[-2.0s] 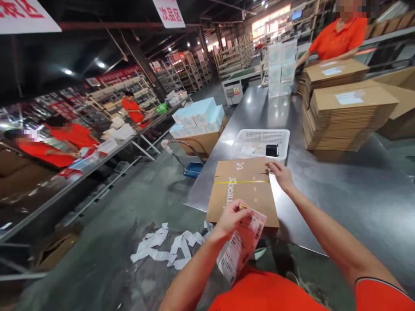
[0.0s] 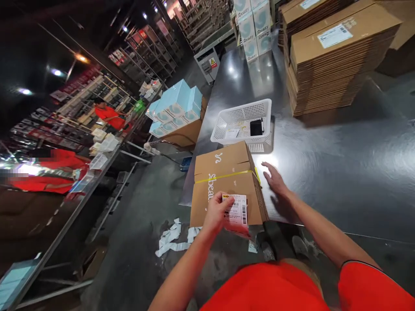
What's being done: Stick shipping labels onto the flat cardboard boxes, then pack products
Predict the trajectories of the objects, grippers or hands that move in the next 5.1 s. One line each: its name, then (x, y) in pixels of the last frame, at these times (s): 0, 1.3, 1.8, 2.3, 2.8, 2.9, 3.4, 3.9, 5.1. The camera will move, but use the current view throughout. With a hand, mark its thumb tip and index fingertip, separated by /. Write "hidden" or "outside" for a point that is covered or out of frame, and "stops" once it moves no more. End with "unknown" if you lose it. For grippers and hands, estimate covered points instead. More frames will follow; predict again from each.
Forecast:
strip of shipping labels: (235, 213) (251, 207) (257, 206) (270, 209) (249, 248) (235, 239) (193, 247) (207, 236) (221, 231)
flat cardboard box: (225, 184) (225, 184) (225, 184) (225, 184) (225, 184) (225, 184) (225, 184) (242, 177) (323, 193)
left hand: (235, 195)/(229, 199) (253, 187)/(245, 191) (258, 188)/(247, 191) (272, 188)/(260, 193) (235, 235)/(233, 249) (224, 237)/(226, 250) (192, 255)/(199, 257) (202, 246)/(212, 244) (219, 247)/(223, 247)

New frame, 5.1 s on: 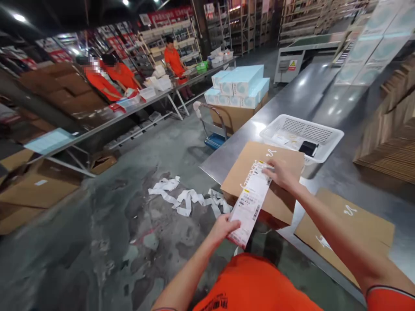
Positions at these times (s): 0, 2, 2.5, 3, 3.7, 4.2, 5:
strip of shipping labels: (247, 213) hidden hidden (243, 213) (236, 194) (260, 235) (213, 209)
flat cardboard box: (265, 180) (265, 180) (264, 181) (264, 184) (352, 236) (355, 232) (355, 232)

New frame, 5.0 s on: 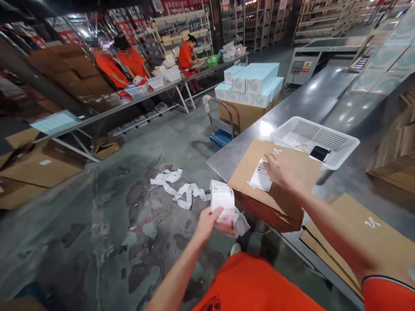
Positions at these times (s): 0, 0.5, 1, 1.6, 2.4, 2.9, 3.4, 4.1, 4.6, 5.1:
strip of shipping labels: (223, 206) (268, 214) (298, 243) (264, 220) (249, 190) (272, 219) (274, 232) (234, 195) (275, 219) (292, 243)
flat cardboard box: (276, 180) (289, 185) (365, 247) (365, 247) (365, 247) hidden hidden hidden hidden hidden
flat cardboard box: hidden (278, 180) (278, 180) (278, 180) (281, 183) (361, 250) (387, 252) (387, 252) (387, 252) hidden
flat cardboard box: hidden hidden hidden hidden hidden (281, 182) (281, 182) (281, 182) (329, 212) (365, 243)
left hand: (226, 208)/(226, 214) (264, 222)/(265, 222) (301, 257)/(298, 258) (261, 210)/(250, 216) (247, 191)/(250, 192) (273, 222)/(271, 221) (277, 227)/(270, 215) (233, 198)/(234, 200) (274, 228)/(274, 228) (291, 249)/(284, 246)
right hand: (262, 165)/(264, 157) (316, 190)/(329, 183) (350, 227)/(348, 206) (272, 195)/(272, 201) (285, 182)/(296, 174) (380, 259)/(403, 265) (280, 215)/(282, 223) (260, 179)/(265, 169) (362, 231)/(369, 232) (305, 224)/(301, 217)

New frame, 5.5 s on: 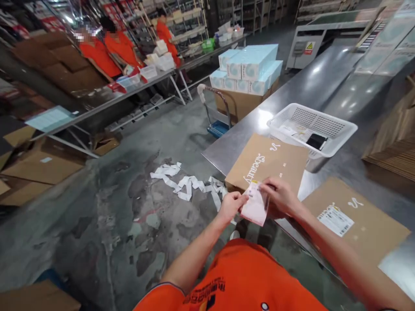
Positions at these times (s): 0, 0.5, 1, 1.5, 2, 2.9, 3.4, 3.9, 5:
strip of shipping labels: (255, 204) (232, 178) (276, 215) (266, 217) (242, 207) (232, 181) (279, 225) (260, 217) (252, 192)
flat cardboard box: (268, 167) (268, 167) (343, 209) (345, 219) (345, 219) (345, 219) hidden hidden hidden
flat cardboard box: hidden hidden (270, 170) (270, 170) (270, 170) (270, 173) (344, 221) (352, 225) (352, 225)
left hand: (251, 195)/(242, 204) (228, 184)/(230, 186) (275, 222)/(272, 227) (268, 217)/(264, 203) (235, 212)/(232, 217) (230, 181)/(231, 182) (276, 232)/(277, 230) (258, 214)/(254, 201) (250, 195)/(251, 196)
right hand: (262, 180)/(263, 185) (250, 169)/(254, 159) (358, 226)/(378, 234) (272, 199)/(272, 204) (266, 161)/(271, 155) (274, 179)/(283, 170) (380, 235)/(384, 239) (261, 202)/(263, 209) (300, 178)/(314, 175)

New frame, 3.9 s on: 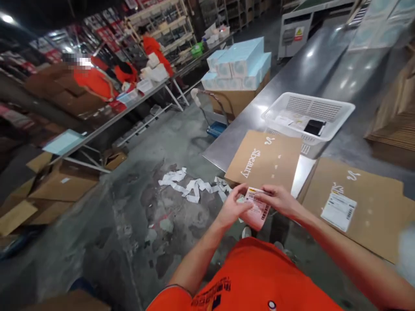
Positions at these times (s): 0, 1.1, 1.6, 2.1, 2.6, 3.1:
strip of shipping labels: (256, 208) (248, 186) (292, 192) (329, 198) (330, 216) (294, 220)
flat cardboard box: (265, 162) (275, 164) (325, 189) (389, 220) (391, 222) (393, 216)
left hand: (253, 205)/(250, 194) (246, 188)/(248, 190) unknown
right hand: (255, 194)/(260, 200) (295, 167)/(309, 161) unknown

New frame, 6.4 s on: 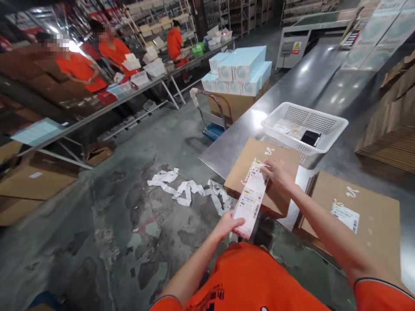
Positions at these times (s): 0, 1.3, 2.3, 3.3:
strip of shipping labels: (248, 210) (278, 222) (228, 181) (262, 217)
left hand: (246, 221)/(243, 219) (273, 229)/(267, 228) (225, 187)/(227, 189) (264, 216)/(261, 203)
right hand: (262, 170)/(264, 170) (297, 206)/(294, 197) (248, 175)/(252, 165) (265, 202)/(267, 206)

